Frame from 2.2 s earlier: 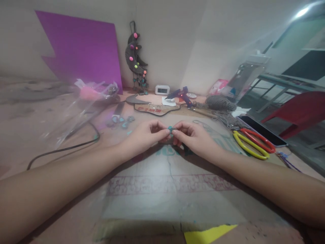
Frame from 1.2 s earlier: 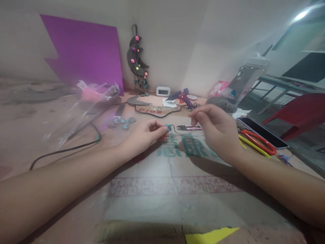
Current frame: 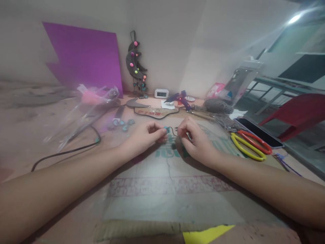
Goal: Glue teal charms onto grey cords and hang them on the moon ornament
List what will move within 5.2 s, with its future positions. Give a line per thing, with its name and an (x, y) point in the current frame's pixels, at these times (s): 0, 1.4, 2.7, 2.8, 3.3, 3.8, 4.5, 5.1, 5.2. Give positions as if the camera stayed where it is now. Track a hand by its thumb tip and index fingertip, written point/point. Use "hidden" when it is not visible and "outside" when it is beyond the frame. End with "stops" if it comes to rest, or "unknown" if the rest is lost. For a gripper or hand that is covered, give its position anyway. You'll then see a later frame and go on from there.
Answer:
blue hot glue gun: (180, 98) (180, 98) (180, 98) (180, 98) (180, 98) (180, 98) (187, 108) (201, 125) (199, 129)
left hand: (169, 131)/(164, 135) (170, 132)/(165, 137) (169, 131)/(164, 136) (168, 130)/(163, 136) (168, 131)/(165, 137) (168, 130)/(165, 137) (168, 129)/(164, 137) (163, 127)/(160, 133) (163, 126)/(160, 133)
right hand: (185, 136)/(181, 138) (175, 133)/(170, 126) (173, 132)/(173, 137) (174, 132)/(175, 138) (181, 120)/(179, 119) (195, 104)/(197, 103) unknown

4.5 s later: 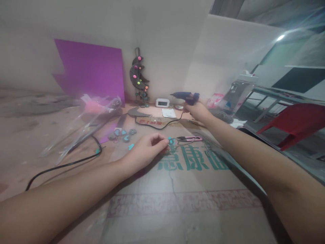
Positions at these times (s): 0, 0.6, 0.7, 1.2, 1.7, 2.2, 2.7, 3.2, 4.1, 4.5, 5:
blue hot glue gun: (191, 121) (208, 141) (205, 145) (200, 147) (200, 147) (201, 147) (200, 147) (201, 148) (199, 148) (226, 136) (183, 106)
left hand: (171, 141)/(167, 148) (166, 137)/(163, 144) stops

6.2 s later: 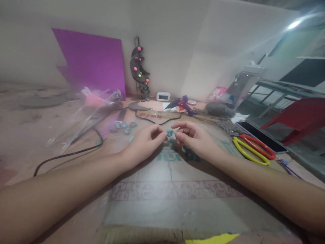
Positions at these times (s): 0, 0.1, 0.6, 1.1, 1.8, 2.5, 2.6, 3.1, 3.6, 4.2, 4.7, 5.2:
left hand: (167, 134)/(164, 139) (167, 133)/(164, 140) (167, 134)/(165, 139) (167, 134)/(166, 139) (168, 134)/(165, 140) (171, 135)/(170, 138) (169, 135)/(169, 132) (165, 129)/(163, 137) (167, 136)/(165, 141) stops
right hand: (176, 134)/(172, 128) (174, 134)/(171, 130) (176, 136)/(179, 137) (175, 136)/(172, 135) (174, 133)/(172, 136) (173, 134)/(175, 137) (173, 134)/(174, 137) (173, 134)/(175, 136) (174, 132)/(173, 137) (173, 135)/(174, 139) stops

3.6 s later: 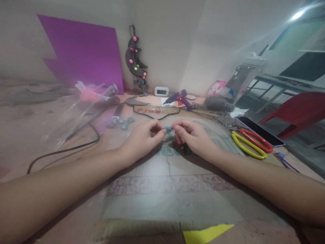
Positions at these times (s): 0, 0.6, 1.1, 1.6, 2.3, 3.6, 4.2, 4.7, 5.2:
left hand: (165, 131)/(163, 136) (167, 132)/(165, 136) (168, 131)/(166, 135) (165, 127)/(164, 135) (166, 133)/(164, 137) (167, 132)/(165, 137) (162, 126)/(162, 133) (167, 130)/(168, 133) (163, 130)/(167, 127)

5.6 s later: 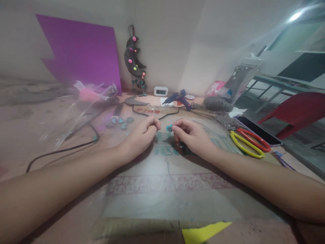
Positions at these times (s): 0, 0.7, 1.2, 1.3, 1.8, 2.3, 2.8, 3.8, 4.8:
teal charm with grey cord: (169, 127) (170, 127) (170, 126) (170, 127) (169, 127) (172, 129) (168, 134) stops
left hand: (152, 129)/(158, 130) (166, 129)/(167, 133) (163, 130)/(166, 129) (162, 130)/(166, 128) (155, 125)/(159, 127) (163, 125)/(164, 123) (162, 125)/(164, 126) (165, 127)/(168, 129) (165, 125)/(167, 129)
right hand: (171, 128)/(172, 132) (171, 126)/(173, 131) (172, 126)/(173, 130) (172, 125)/(174, 130) (171, 126)/(172, 131) (175, 129)/(172, 129) (172, 135)/(169, 136) (173, 137)/(169, 138) (172, 133)/(169, 134)

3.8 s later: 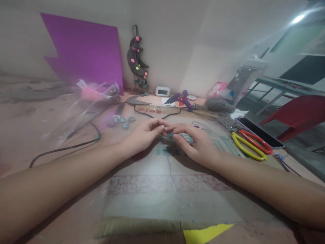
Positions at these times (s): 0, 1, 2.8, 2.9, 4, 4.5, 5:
teal charm with grey cord: (170, 135) (170, 133) (167, 125) (167, 125) (168, 126) (168, 126) (166, 123)
pink thread snips: hidden hidden (189, 127) (189, 127) (189, 127) (190, 116) hidden
left hand: (167, 127)/(170, 129) (167, 125)/(169, 130) (164, 126)/(162, 130) (165, 126)/(163, 131) (166, 127)/(163, 132) (165, 126)/(164, 130) (163, 124)/(162, 129)

